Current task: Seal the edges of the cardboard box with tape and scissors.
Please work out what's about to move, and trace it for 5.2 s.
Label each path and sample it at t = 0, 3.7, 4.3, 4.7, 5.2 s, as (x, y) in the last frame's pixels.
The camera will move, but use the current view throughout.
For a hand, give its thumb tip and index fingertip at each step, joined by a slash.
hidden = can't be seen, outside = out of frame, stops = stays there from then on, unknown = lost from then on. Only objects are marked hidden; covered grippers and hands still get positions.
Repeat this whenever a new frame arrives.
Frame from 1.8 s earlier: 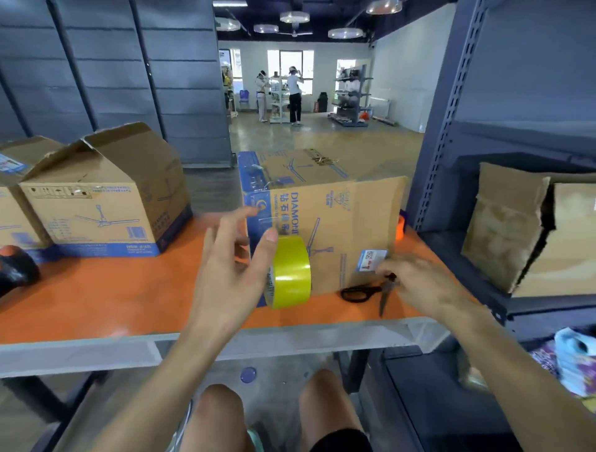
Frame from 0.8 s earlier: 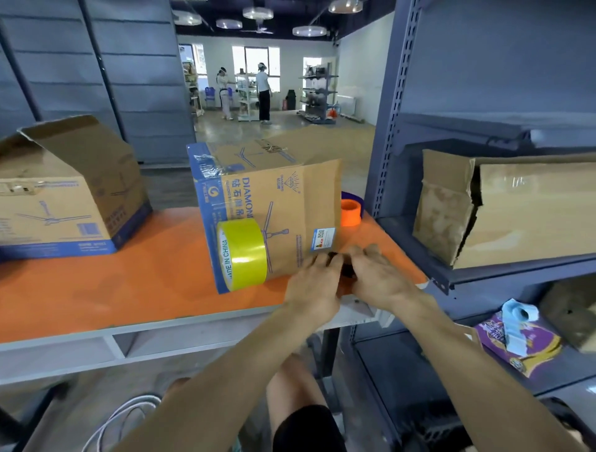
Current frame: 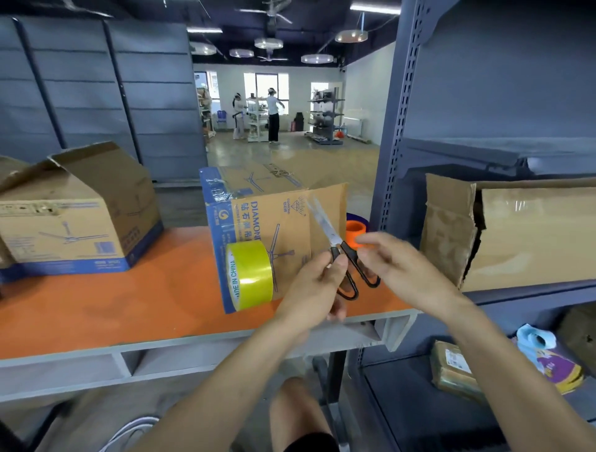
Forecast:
yellow tape roll: (250, 274) (190, 304) (214, 287) (214, 271) (217, 267)
black-handled scissors: (341, 248) (313, 286) (335, 294) (319, 291) (319, 291)
left hand: (345, 257)/(345, 276) (213, 256)/(217, 259) (228, 251)/(230, 251) (231, 245)/(233, 243) (233, 245)/(233, 245)
right hand: (359, 252)/(351, 241) (329, 300)/(306, 283) (356, 287)/(331, 275) (236, 203)/(233, 187) (215, 228)/(227, 188)

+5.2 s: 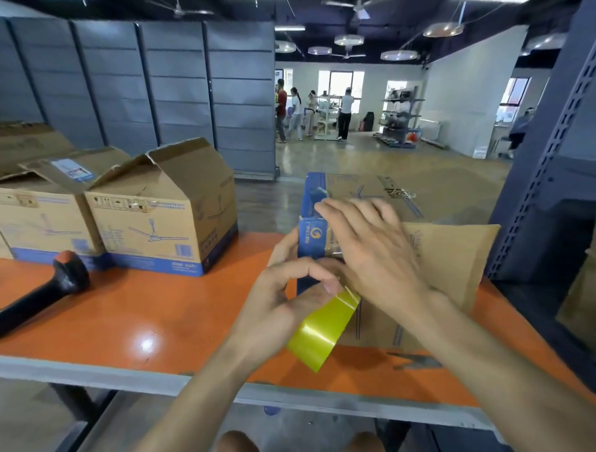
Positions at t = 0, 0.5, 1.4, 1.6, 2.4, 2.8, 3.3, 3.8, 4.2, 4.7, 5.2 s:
yellow tape roll: (323, 329) (326, 320) (491, 307) (486, 313) (466, 261) (454, 265) (445, 266) (462, 260) (435, 272) stops
left hand: (338, 293)/(340, 294) (332, 274)/(335, 277) (440, 229)/(442, 236) (444, 201)/(445, 212) (430, 180)/(420, 177) (419, 191)/(410, 193) (417, 197)/(393, 195) (417, 207)/(425, 205) (415, 216)/(418, 199) (417, 215)/(423, 198) (427, 223)/(434, 205)
right hand: (311, 259)/(328, 208) (358, 240)/(363, 200) (448, 284)/(461, 236) (446, 260)/(461, 227) (448, 231)/(455, 214) (448, 233)/(450, 221) (443, 240)/(448, 224) (443, 247)/(448, 225) (450, 237)/(435, 221) (432, 237)/(424, 232) (428, 237)/(426, 236)

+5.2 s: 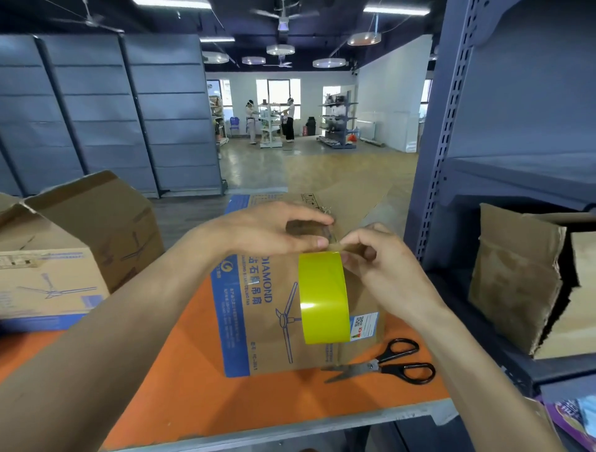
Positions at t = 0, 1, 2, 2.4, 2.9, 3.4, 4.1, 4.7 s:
yellow tape roll: (323, 297) (323, 297) (323, 297) (323, 297) (324, 337) (326, 331) stops
black-handled scissors: (378, 366) (378, 366) (378, 366) (378, 366) (378, 366) (378, 366) (395, 394) (442, 308)
left hand: (328, 244)/(338, 221) (320, 252)/(316, 242) (331, 247)/(310, 238) (325, 247)/(309, 238) (325, 250)/(308, 237) (324, 263)/(307, 239) (310, 257)/(316, 235) (330, 251)/(316, 234)
right hand: (335, 255)/(333, 254) (332, 241)/(328, 240) (359, 262)/(342, 240) (318, 303)/(318, 323) (322, 313)/(327, 349) (396, 346)/(368, 322) (412, 374)/(387, 359) (440, 294)/(413, 282)

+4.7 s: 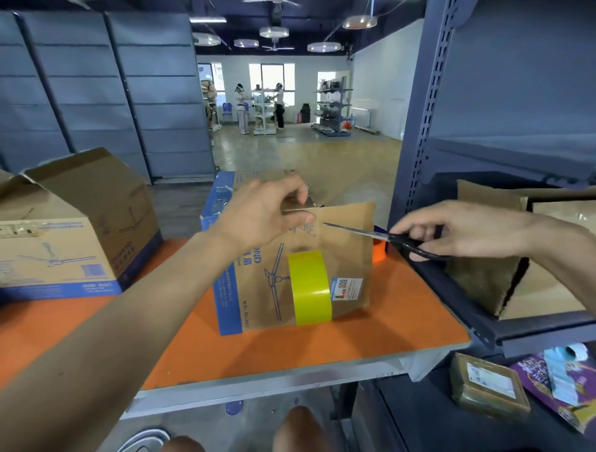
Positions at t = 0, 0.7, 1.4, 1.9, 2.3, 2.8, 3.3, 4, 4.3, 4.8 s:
yellow tape roll: (310, 287) (311, 288) (305, 290) (303, 292) (297, 293) (250, 259) (241, 257) (253, 292) (252, 278) (251, 275)
black-handled scissors: (391, 239) (366, 233) (381, 216) (324, 164) (315, 176) (308, 177) (309, 181) (310, 179) (304, 180) (299, 185)
left hand: (313, 217)/(300, 202) (303, 247)/(311, 249) (309, 246)/(312, 250) (307, 233)/(312, 249) (300, 223)/(311, 251) (262, 196)/(273, 221) (295, 218)/(295, 232) (310, 263)/(300, 279) (305, 247)/(302, 266) (301, 245)/(300, 265)
right hand: (409, 253)/(386, 243) (382, 245)/(362, 233) (400, 229)/(380, 215) (314, 200)/(341, 172) (311, 205)/(323, 182) (303, 203)/(316, 182) (318, 209)/(312, 186) (307, 206)/(318, 181) (313, 212)/(323, 181) (306, 219)/(319, 189)

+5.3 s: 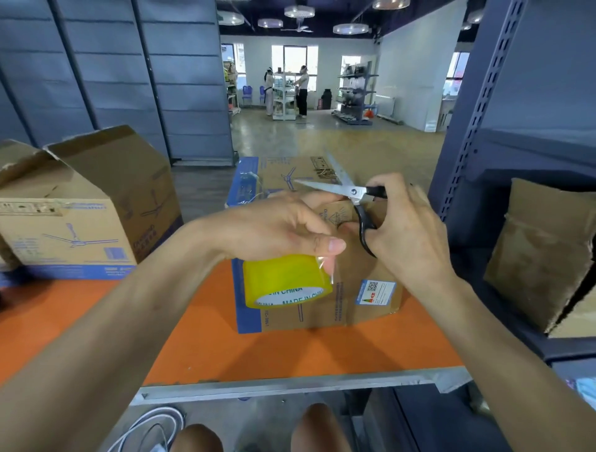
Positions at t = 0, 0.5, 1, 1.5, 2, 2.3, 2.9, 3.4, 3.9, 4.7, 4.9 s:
yellow tape roll: (287, 281) (290, 304) (260, 362) (272, 369) (310, 317) (314, 282) (329, 268) (325, 279) (314, 265) stops
black-handled scissors: (358, 194) (416, 218) (339, 321) (318, 338) stops
left hand: (347, 247)/(344, 270) (314, 239)/(322, 262) (264, 283)/(285, 305) (279, 299)/(287, 320) (311, 249)/(319, 259) (319, 212)/(322, 219) (331, 151)/(332, 156) (326, 155)/(323, 155) (312, 162)/(309, 161) (313, 177)/(306, 175) (314, 178)/(294, 167)
right hand: (352, 222)/(370, 189) (387, 260)/(416, 218) (368, 336)/(343, 308) (354, 337)/(323, 318) (329, 292)/(312, 248) (302, 281)/(326, 216) (327, 241)/(336, 201) (322, 228)/(335, 214) (308, 221)/(317, 209) stops

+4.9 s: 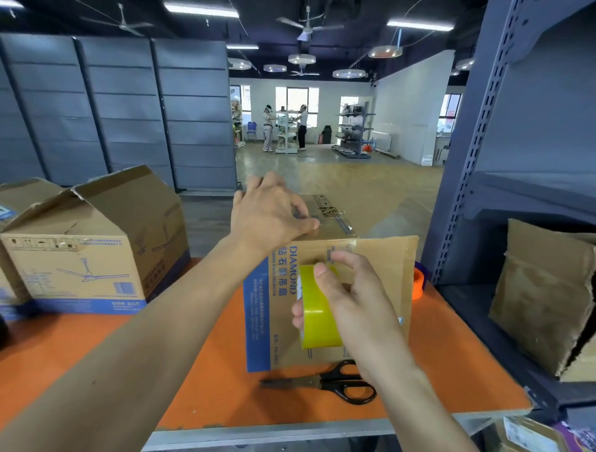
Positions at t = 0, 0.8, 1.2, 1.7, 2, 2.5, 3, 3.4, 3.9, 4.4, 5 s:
yellow tape roll: (320, 306) (317, 306) (321, 315) (319, 339) (324, 341) (314, 344) (307, 343) (314, 343) (313, 345) (309, 353) (236, 299)
black-handled scissors: (321, 381) (321, 381) (321, 381) (321, 381) (321, 381) (326, 395) (401, 348) (410, 300) (384, 289) (401, 291) (301, 215)
left hand: (321, 219)/(302, 208) (318, 231)/(325, 216) (318, 233)/(322, 216) (301, 247)/(298, 248) (323, 297)/(327, 300) (318, 294)/(322, 295) (318, 293)/(325, 299) (320, 292)/(321, 297) (321, 293)/(326, 298) (322, 306)/(325, 307) (247, 239)/(257, 253)
right hand: (317, 265)/(325, 252) (316, 269)/(323, 252) (319, 280)/(329, 260) (327, 303)/(326, 282) (353, 314)/(328, 304) (361, 370)/(336, 336) (424, 355)/(396, 339) (423, 320)/(395, 291) (403, 303)/(373, 280) (418, 312)/(394, 285) (313, 237)/(307, 207)

